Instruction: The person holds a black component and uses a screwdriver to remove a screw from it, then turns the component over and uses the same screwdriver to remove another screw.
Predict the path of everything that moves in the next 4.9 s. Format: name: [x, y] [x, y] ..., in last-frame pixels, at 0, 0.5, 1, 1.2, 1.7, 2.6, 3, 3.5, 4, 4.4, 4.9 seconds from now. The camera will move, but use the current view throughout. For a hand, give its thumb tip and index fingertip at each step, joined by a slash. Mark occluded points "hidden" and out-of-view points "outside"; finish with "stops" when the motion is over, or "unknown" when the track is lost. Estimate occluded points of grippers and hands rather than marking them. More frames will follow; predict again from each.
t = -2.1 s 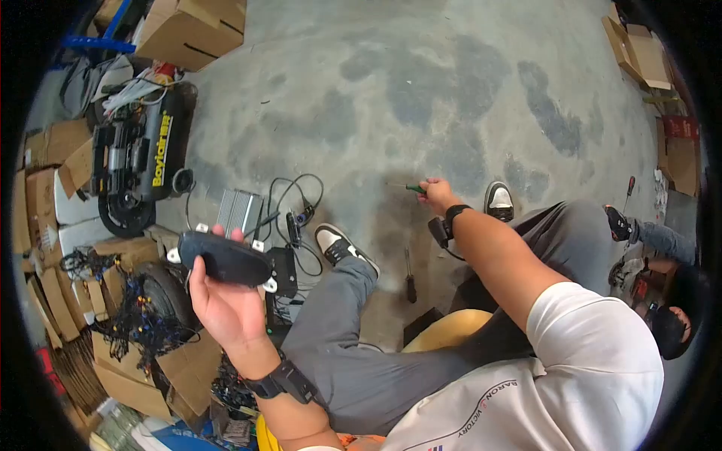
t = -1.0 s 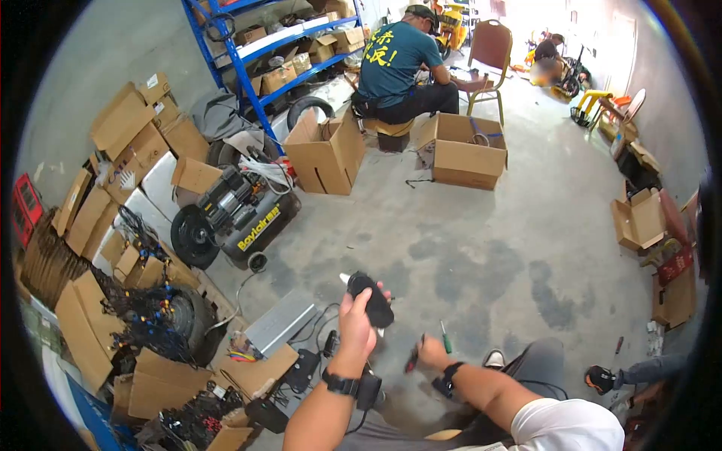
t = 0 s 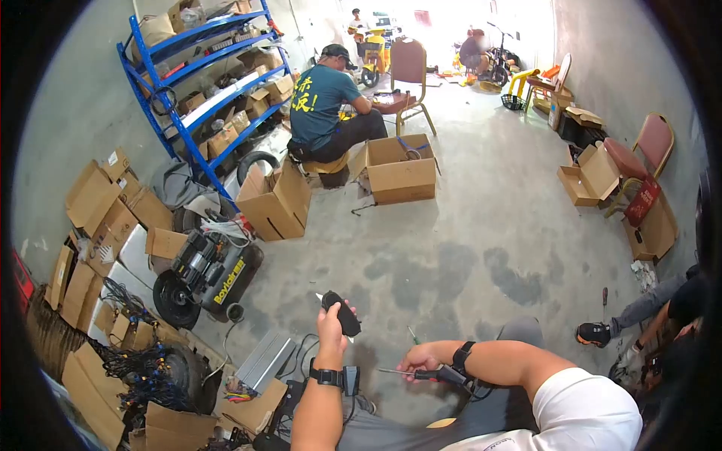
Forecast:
black oval component with metal bracket: [342, 313] [334, 318] [335, 324] [340, 328] [347, 324] [336, 322] [332, 324] [326, 322] [328, 319] stops
black and red screwdriver: [413, 373] [415, 372] [405, 349] [408, 336] [414, 325] [432, 301] [420, 289] [371, 305] [360, 315] stops
left hand: [338, 305]/[338, 301] [329, 307]/[330, 304] [333, 314]/[333, 310] [340, 316]/[338, 312] [349, 316]/[348, 311] [336, 313]/[332, 306] [333, 315]/[321, 303] [326, 313]/[313, 303] [332, 311]/[325, 301] [339, 312]/[334, 310] [337, 316]/[332, 318]
right hand: [398, 368]/[399, 374] [411, 372]/[417, 373] [410, 351]/[406, 348] [411, 336]/[403, 330] [417, 322]/[404, 311] [418, 314]/[412, 305] [413, 302]/[409, 290] [407, 292]/[403, 283] [399, 307]/[392, 298] [396, 312]/[389, 304] [395, 313]/[389, 297]

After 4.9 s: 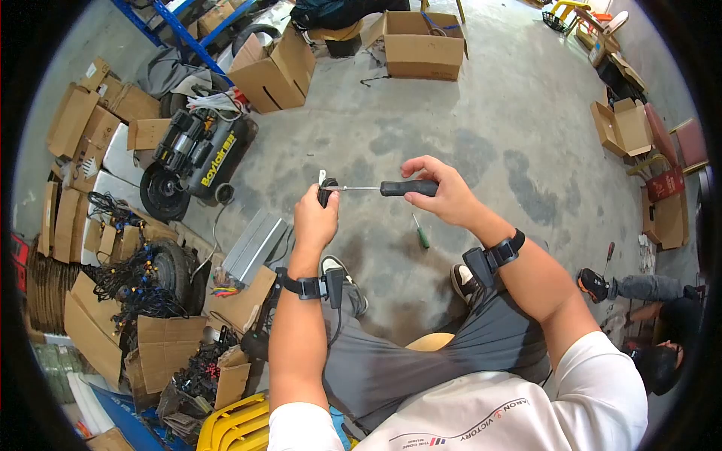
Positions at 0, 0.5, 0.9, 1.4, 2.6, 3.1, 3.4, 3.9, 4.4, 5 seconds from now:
black oval component with metal bracket: [327, 192] [328, 194] [327, 189] [322, 187] [314, 186] [315, 192] [316, 186] [320, 190] stops
left hand: [334, 194]/[328, 197] [336, 198]/[326, 199] [336, 192]/[326, 196] [331, 190]/[322, 192] [322, 189]/[314, 187] [323, 195]/[314, 192] [325, 188]/[315, 190] [327, 192]/[316, 196] stops
right hand: [411, 197]/[404, 175] [410, 207]/[408, 182] [410, 193]/[412, 179] [407, 202]/[413, 191] [401, 207]/[409, 193] [403, 212]/[408, 201] [401, 204]/[408, 188] [405, 210]/[407, 186] [405, 215]/[410, 193] [406, 217]/[412, 197]

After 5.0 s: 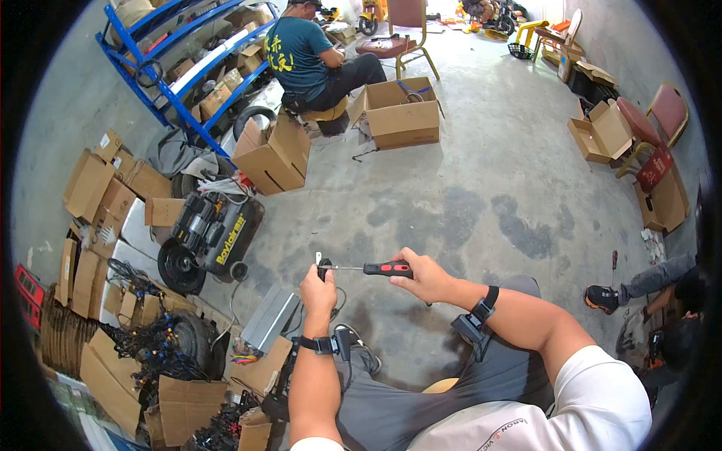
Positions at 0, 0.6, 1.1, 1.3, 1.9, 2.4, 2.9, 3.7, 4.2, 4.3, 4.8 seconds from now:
black and red screwdriver: [367, 268] [367, 261] [373, 244] [371, 245] [369, 246] [368, 249] [377, 250] [375, 247] [376, 245] [376, 245] [380, 249]
left hand: [330, 270]/[321, 273] [329, 265]/[325, 266] [326, 256]/[314, 243] [327, 255]/[316, 240] [330, 255]/[321, 240] [328, 256]/[315, 239] [331, 260]/[324, 242] [328, 258]/[322, 243] [334, 259]/[327, 243] stops
right hand: [393, 281]/[397, 263] [392, 271]/[393, 251] [399, 253]/[400, 237] [398, 254]/[398, 238] [396, 255]/[396, 238] [399, 264]/[396, 240] [405, 255]/[406, 250] [401, 243]/[402, 245] [405, 246]/[406, 242] [404, 253]/[404, 236] [408, 244]/[413, 250]

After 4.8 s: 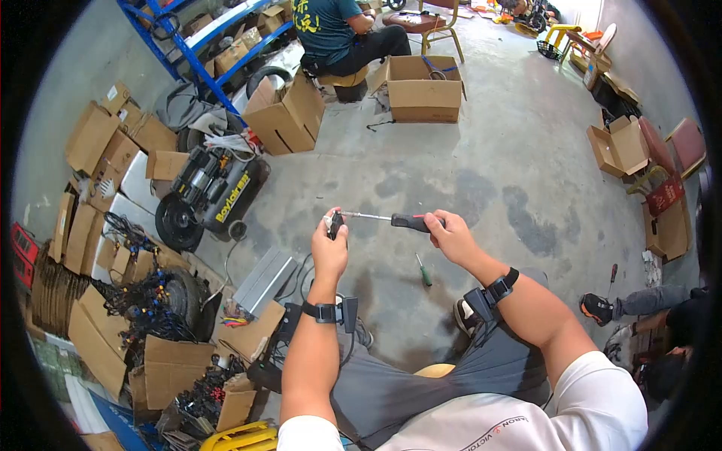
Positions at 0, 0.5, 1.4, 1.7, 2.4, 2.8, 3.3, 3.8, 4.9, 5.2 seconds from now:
right hand: [423, 218]/[426, 225] [419, 223]/[425, 218] [416, 223]/[421, 223] [415, 225]/[420, 211] stops

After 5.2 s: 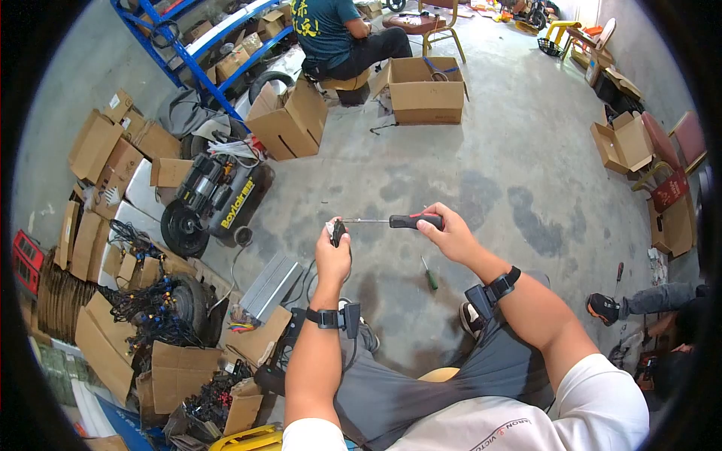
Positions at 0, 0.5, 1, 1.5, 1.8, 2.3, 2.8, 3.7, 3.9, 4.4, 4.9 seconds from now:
left hand: [345, 236]/[339, 220] [331, 225]/[324, 211] [338, 231]/[328, 214] [337, 226]/[326, 208] [337, 224]/[324, 207] [332, 224]/[319, 206] [333, 224]/[317, 205] [335, 226]/[319, 205] [340, 227]/[324, 206] [346, 230]/[327, 210] [348, 230]/[327, 208]
right hand: [419, 227]/[423, 216] [425, 215]/[425, 206] [423, 225]/[422, 214] [417, 235]/[419, 216] [421, 228]/[425, 238] [420, 225]/[420, 228] [420, 225]/[425, 222] [420, 218]/[421, 222] [420, 217]/[425, 223] [423, 216]/[420, 222] [419, 226]/[420, 213]

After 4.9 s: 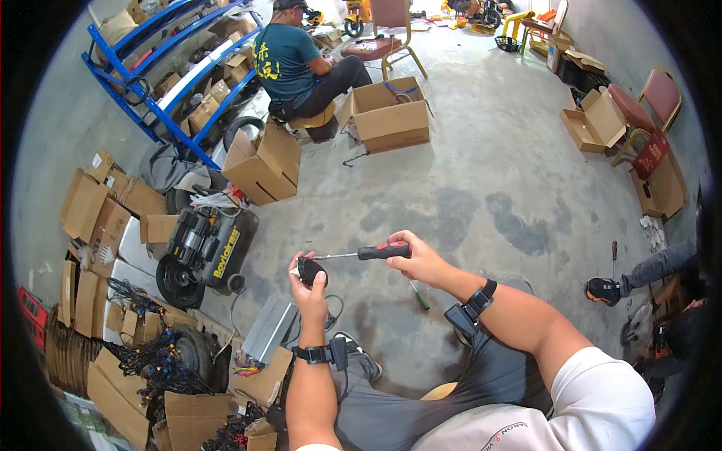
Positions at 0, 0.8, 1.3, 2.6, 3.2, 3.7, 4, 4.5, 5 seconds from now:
black oval component with metal bracket: [310, 272] [310, 271] hidden [315, 272] [313, 273] [319, 283] [299, 293] [318, 285] [331, 286]
black and red screwdriver: [361, 254] [361, 255] [360, 256] [366, 255] [364, 255] [363, 258] [349, 262] [362, 260] [382, 267]
right hand: [387, 259]/[389, 244] [387, 262]/[388, 248] [385, 256]/[391, 259] [392, 247]/[393, 249] [389, 252]/[392, 249] [388, 254]/[389, 246] [377, 259]/[375, 253] [388, 257]/[387, 245] [409, 262]/[409, 264]

